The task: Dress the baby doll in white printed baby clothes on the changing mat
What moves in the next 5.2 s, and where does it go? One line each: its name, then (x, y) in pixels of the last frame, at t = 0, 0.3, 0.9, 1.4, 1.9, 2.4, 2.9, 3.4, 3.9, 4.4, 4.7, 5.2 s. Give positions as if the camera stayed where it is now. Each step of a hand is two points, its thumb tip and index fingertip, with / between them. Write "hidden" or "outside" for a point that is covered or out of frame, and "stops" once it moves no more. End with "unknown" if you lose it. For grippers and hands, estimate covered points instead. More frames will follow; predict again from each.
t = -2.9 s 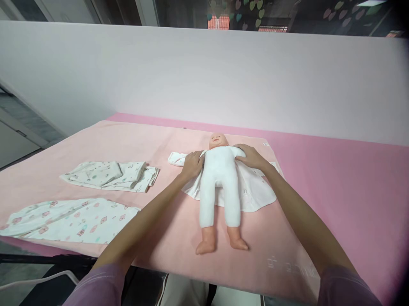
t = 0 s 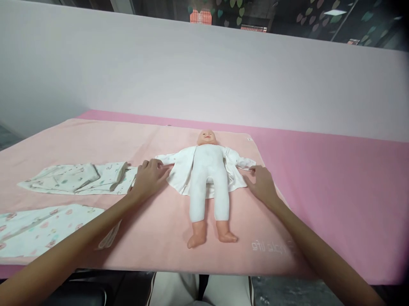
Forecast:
right hand: (244, 173)/(248, 169) (239, 176)/(249, 181) (226, 188)/(226, 185) (213, 148)/(214, 146) (203, 182)/(212, 177) (223, 177)/(224, 177) (224, 182)/(225, 182) (218, 186)/(220, 181) (230, 167)/(233, 175) (240, 157)/(243, 157) (228, 143)/(232, 147) (221, 150)/(217, 144)

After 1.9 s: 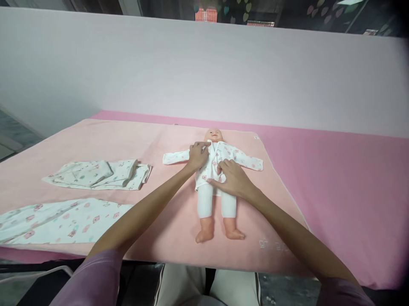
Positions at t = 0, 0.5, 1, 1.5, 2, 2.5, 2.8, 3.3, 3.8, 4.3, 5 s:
left hand: (207, 149)/(211, 146) (214, 175)/(212, 163) (207, 187)/(208, 173) (198, 190)/(198, 183) (200, 168)/(197, 171) (191, 150)/(186, 153) (199, 142)/(196, 146) (199, 141)/(196, 145) (196, 142)/(192, 145) (186, 146)/(181, 147) (166, 165)/(161, 163)
right hand: (210, 180)/(219, 175) (230, 175)/(231, 176) (231, 180)/(232, 180) (225, 184)/(227, 179) (237, 165)/(240, 173) (247, 156)/(249, 155) (235, 142)/(238, 146) (227, 149)/(224, 143) (227, 151)/(222, 144) (230, 153)/(227, 145) (262, 164)/(263, 158)

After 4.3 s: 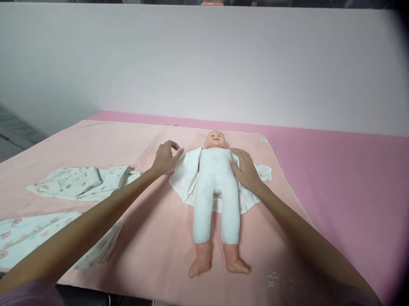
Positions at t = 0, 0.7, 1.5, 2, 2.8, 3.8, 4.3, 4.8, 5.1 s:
white printed baby shirt: (216, 178) (212, 196) (213, 190) (173, 223) stops
white baby pants with pink print: (45, 240) (45, 240) (45, 240) (45, 240) outside (217, 243) (225, 206) (232, 198) (244, 199)
left hand: (183, 151)/(178, 152) (160, 174)/(156, 170) (161, 165)/(162, 160) unknown
right hand: (233, 161)/(230, 150) (272, 173)/(273, 165) (275, 174)/(269, 167) unknown

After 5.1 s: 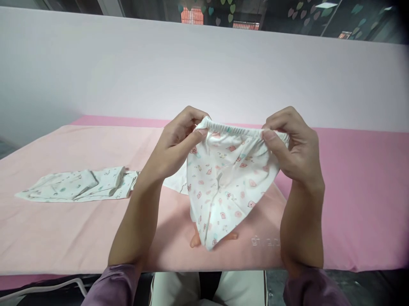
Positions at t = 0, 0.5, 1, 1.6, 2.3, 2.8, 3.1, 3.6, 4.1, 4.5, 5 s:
white baby pants with pink print: (227, 177) (224, 195) (221, 194) (216, 192) (214, 184) (228, 176) (224, 177) (233, 170) (231, 167) (225, 192) (208, 236)
left hand: (211, 132)/(211, 129) (228, 160)/(208, 158) (226, 170)/(215, 162) (227, 156)/(212, 151) (223, 155)/(213, 153) (221, 158)/(216, 154) (214, 136)/(212, 143) (220, 159)/(221, 153) (218, 181)/(215, 166) (219, 202)/(217, 190) (193, 242)/(194, 232)
right hand: (264, 133)/(262, 139) (256, 152)/(259, 157) (249, 163)/(249, 160) (227, 170)/(223, 152) (224, 181)/(222, 174) (234, 153)/(223, 151) (224, 176)/(218, 173) (237, 150)/(225, 147) (244, 158)/(231, 161) (226, 190)/(224, 187) (207, 231)/(206, 221)

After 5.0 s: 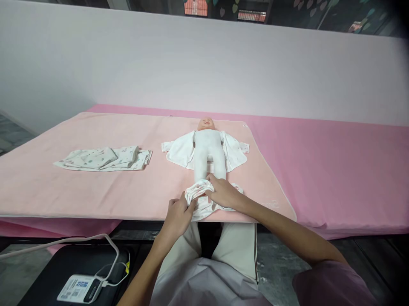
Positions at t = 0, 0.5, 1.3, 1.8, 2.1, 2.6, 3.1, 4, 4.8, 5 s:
white baby pants with pink print: (208, 200) (206, 199) (207, 196) (213, 183) (211, 179) (216, 177) (214, 177) stops
left hand: (196, 198)/(196, 195) (196, 196)/(197, 199) (195, 196)/(195, 194) (192, 181)/(192, 177) (191, 178)/(192, 174) (216, 163)/(212, 162) (212, 157)/(208, 162) (212, 167)/(210, 170) (211, 167)/(211, 169) (211, 170)/(211, 170)
right hand: (207, 191)/(206, 185) (209, 199)/(207, 183) (211, 199)/(205, 183) (208, 181)/(209, 175) (212, 166)/(210, 168) (219, 156)/(214, 165) (217, 163)/(219, 166) (217, 174)/(220, 180) (218, 180)/(217, 182) (217, 169)/(214, 175)

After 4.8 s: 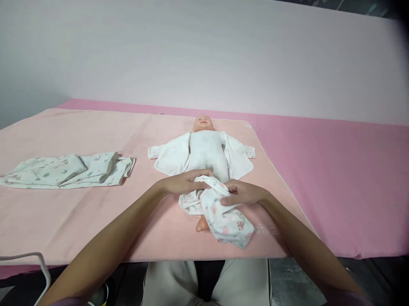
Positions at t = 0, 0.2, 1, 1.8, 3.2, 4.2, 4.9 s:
left hand: (213, 187)/(213, 188) (213, 191)/(213, 189) (218, 190)/(210, 197) (219, 193)/(216, 189) (211, 207)/(216, 200) (209, 206)/(215, 202) (222, 207)/(220, 206)
right hand: (223, 206)/(221, 206) (222, 191)/(217, 195) (221, 174)/(214, 175) (223, 207)/(217, 199) (225, 189)/(215, 187) (246, 223)/(229, 211) (227, 209)/(231, 209)

